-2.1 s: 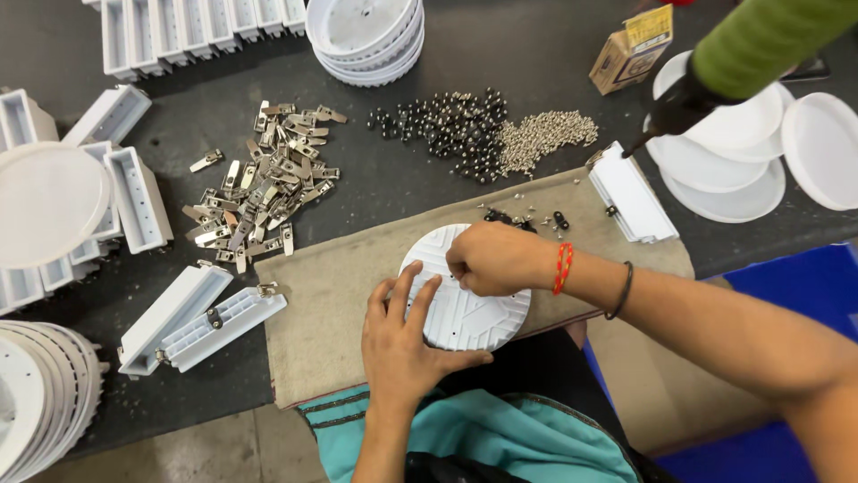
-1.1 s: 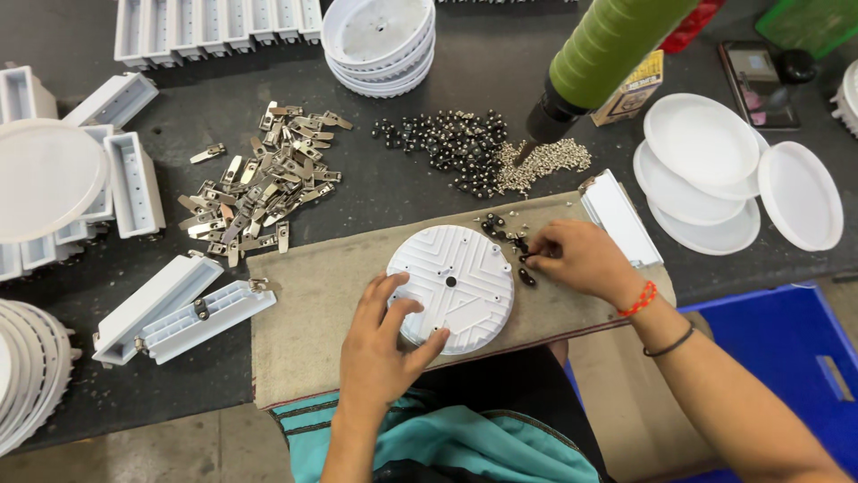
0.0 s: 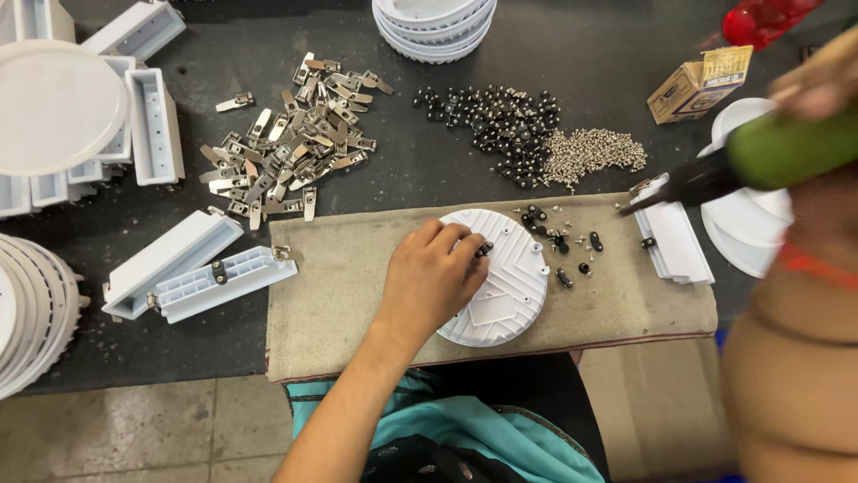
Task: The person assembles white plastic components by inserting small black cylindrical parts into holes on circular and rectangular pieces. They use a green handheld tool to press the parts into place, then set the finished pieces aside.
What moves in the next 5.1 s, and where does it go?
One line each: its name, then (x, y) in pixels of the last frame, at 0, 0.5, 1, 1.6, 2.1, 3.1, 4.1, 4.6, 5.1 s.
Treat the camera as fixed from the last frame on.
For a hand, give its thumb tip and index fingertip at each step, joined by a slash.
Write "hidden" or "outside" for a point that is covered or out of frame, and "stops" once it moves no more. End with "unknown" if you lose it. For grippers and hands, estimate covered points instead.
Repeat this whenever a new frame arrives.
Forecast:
green electric screwdriver: (791, 150) (723, 137) (735, 132) (729, 132) (720, 143) (677, 143) (676, 144) (651, 128) (694, 136)
left hand: (482, 261)/(477, 247) (488, 259)/(483, 237) (480, 265)/(484, 250) (462, 246)/(459, 233) (475, 271)/(479, 257) (474, 260)/(476, 255) (434, 253)/(437, 225) (431, 251)/(434, 224) (438, 280)/(448, 243)
right hand: (774, 109)/(810, 81) (588, 171)/(612, 150) (758, 215)/(643, 144) (752, 213)/(637, 154) (708, 223)/(601, 153) (645, 229)/(553, 166) (703, 218)/(578, 173) (650, 217)/(541, 161) (737, 214)/(587, 175)

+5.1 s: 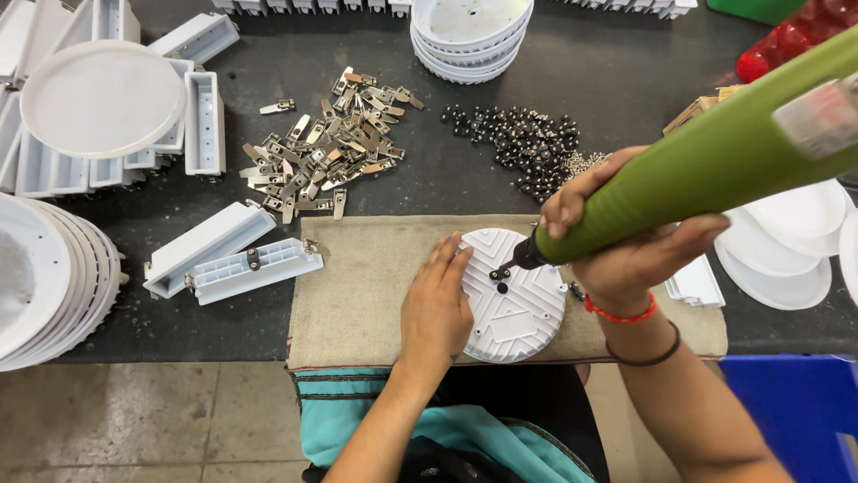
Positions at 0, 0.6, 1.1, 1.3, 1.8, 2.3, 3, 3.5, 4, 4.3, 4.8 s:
round white ribbed plastic housing: (501, 295) (503, 292) (502, 286) (499, 285) (504, 297) (510, 341) (493, 332) (482, 323) (475, 314) (482, 309) (484, 306)
green electric screwdriver: (711, 161) (686, 183) (673, 205) (665, 195) (711, 151) (834, 167) outside outside outside (703, 205) (695, 204)
small black cable clamp: (500, 274) (500, 274) (500, 274) (500, 274) (500, 274) (498, 309) (487, 301) (478, 297) (472, 291) (478, 285) (483, 284)
left hand: (455, 284)/(467, 249) (456, 283)/(468, 245) (454, 276)/(467, 241) (454, 275)/(466, 241) (468, 293)/(475, 255) (484, 399)/(501, 352) (463, 381)/(487, 334) (485, 308)/(481, 292) (475, 302)/(473, 286) (477, 296)/(476, 278) (479, 294)/(478, 277)
right hand: (752, 229)/(608, 189) (735, 245)/(603, 200) (745, 261)/(602, 204) (699, 258)/(576, 196) (739, 226)/(603, 181) outside/(742, 182) outside outside outside/(748, 165) (745, 267)/(624, 185) (743, 267)/(624, 195)

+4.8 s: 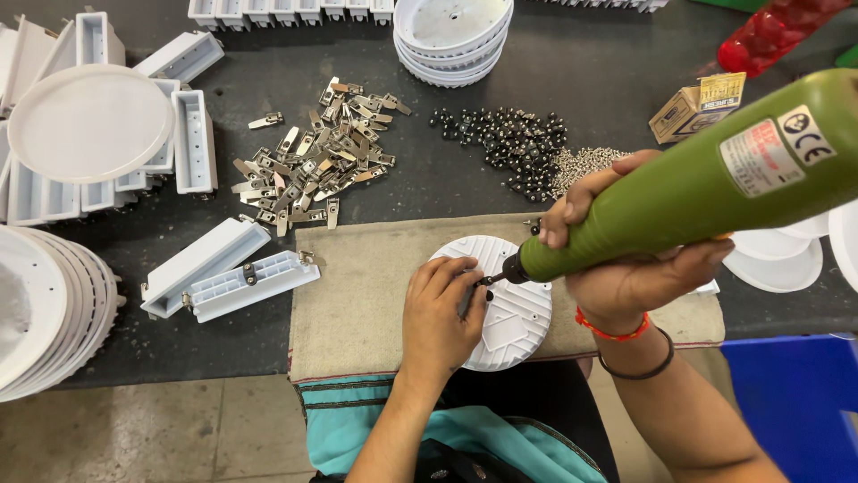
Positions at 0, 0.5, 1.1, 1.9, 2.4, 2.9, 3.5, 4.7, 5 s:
round white ribbed plastic housing: (487, 303) (488, 302) (489, 302) (491, 300) (473, 311) (470, 310) (486, 299) stops
green electric screwdriver: (690, 188) (674, 188) (681, 184) (663, 186) (659, 206) (645, 212) (655, 199) (640, 205) (640, 214)
small black cable clamp: (484, 282) (485, 280) (486, 282) (487, 280) (466, 292) (473, 287) (482, 281) stops
left hand: (481, 292)/(479, 274) (483, 291)/(480, 273) (481, 292)/(476, 280) (480, 290)/(476, 275) (467, 301)/(460, 285) (465, 301)/(457, 285) (490, 298)/(475, 270) (495, 297)/(476, 268) (496, 293)/(475, 263)
right hand: (742, 247)/(619, 184) (721, 246)/(600, 187) (769, 241)/(622, 179) (766, 238)/(598, 193) (722, 270)/(570, 195) (685, 273)/(551, 205) (758, 249)/(597, 197) (735, 242)/(582, 203) (769, 244)/(595, 202)

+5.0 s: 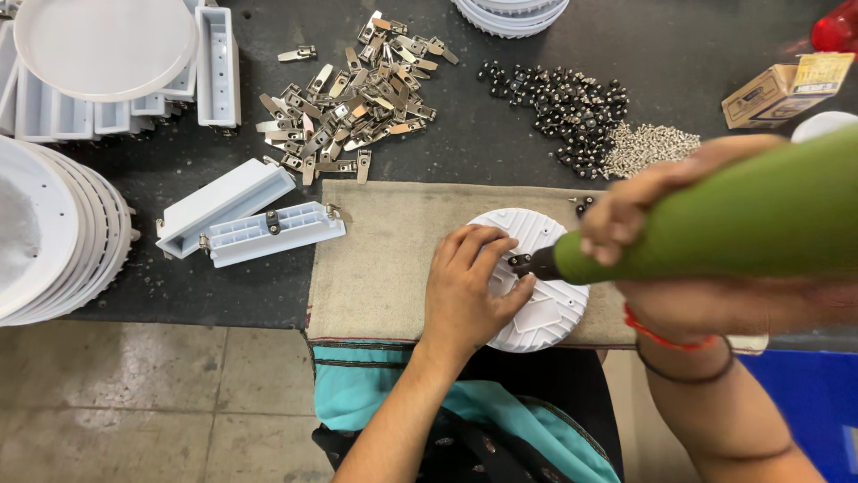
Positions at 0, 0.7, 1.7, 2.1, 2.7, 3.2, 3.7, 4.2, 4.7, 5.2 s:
green electric screwdriver: (731, 217) (833, 183) (749, 204) (737, 212) (779, 192) (768, 198) (752, 206) (805, 167) outside (818, 200)
left hand: (528, 278)/(511, 244) (519, 286)/(505, 259) (529, 279)/(511, 248) (529, 279)/(509, 244) (527, 282)/(510, 248) (529, 283)/(509, 248) (530, 281)/(510, 246) (535, 353)/(500, 260) (508, 366)/(496, 263) (534, 365)/(496, 261)
right hand: outside/(676, 196) outside/(689, 189) outside/(691, 196) (837, 294)/(663, 199) outside/(716, 191) outside/(703, 191) outside/(695, 195) outside/(755, 169) outside/(751, 176) outside/(710, 210)

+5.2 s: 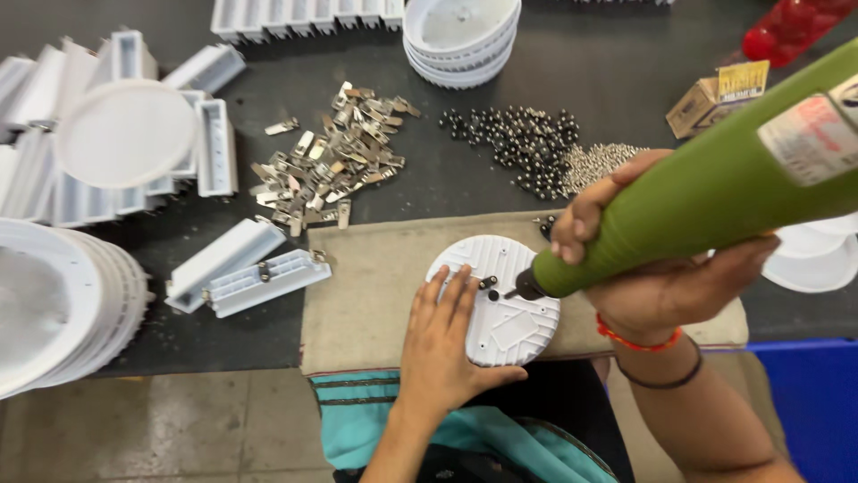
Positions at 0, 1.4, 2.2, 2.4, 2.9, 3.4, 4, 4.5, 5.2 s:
round white ribbed plastic housing: (492, 302) (488, 289) (495, 318) (504, 336) (456, 333) (495, 300) stops
green electric screwdriver: (711, 181) (639, 177) (655, 145) (767, 138) (666, 46) stops
translucent white round cover: (811, 195) (811, 195) (811, 195) (811, 195) (813, 188) (848, 157) (552, 385) (546, 364) (535, 335)
left hand: (519, 374)/(468, 277) (523, 368)/(459, 262) (497, 381)/(466, 282) (486, 383)/(483, 311) (389, 293)/(402, 281) (400, 306)/(387, 276) (532, 419)/(525, 401) (537, 403)/(541, 387) (471, 290)/(463, 267)
right hand: (791, 251)/(627, 203) (736, 203)/(582, 169) (736, 202)/(606, 162) outside/(730, 122) (773, 213)/(774, 194) outside (609, 382)/(610, 350) (591, 388)/(594, 370) (593, 329)/(598, 307)

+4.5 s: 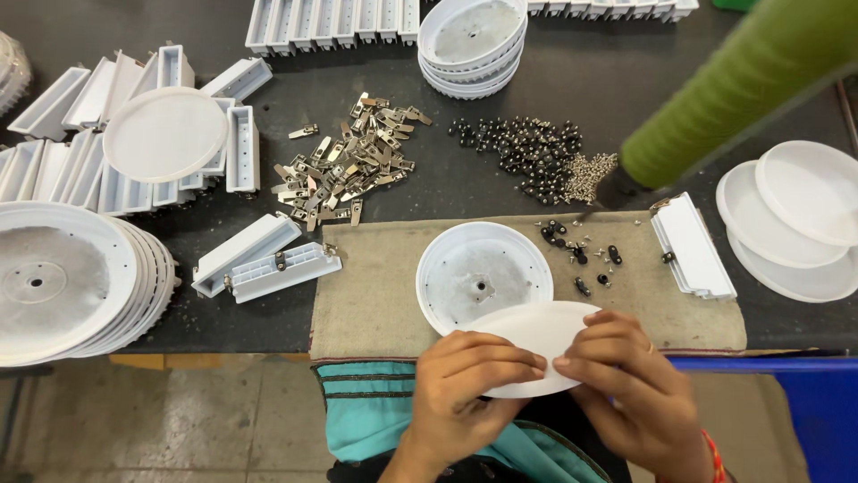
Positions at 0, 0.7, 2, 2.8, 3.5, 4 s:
round white ribbed plastic housing: (484, 282) (485, 292) (514, 324) (523, 304) (517, 313) (524, 303)
translucent white round cover: (530, 349) (523, 325) (518, 350) (524, 327) (521, 340) (524, 331)
left hand: (521, 388)/(524, 372) (463, 279)/(456, 257) (492, 369)/(505, 297) (509, 333)/(516, 281) (540, 365)/(524, 303) (544, 353)/(518, 293)
right hand: (575, 377)/(576, 357) (582, 324)/(586, 300) (536, 333)/(534, 272) (540, 324)/(548, 286) (541, 337)/(555, 305) (613, 318)/(589, 262)

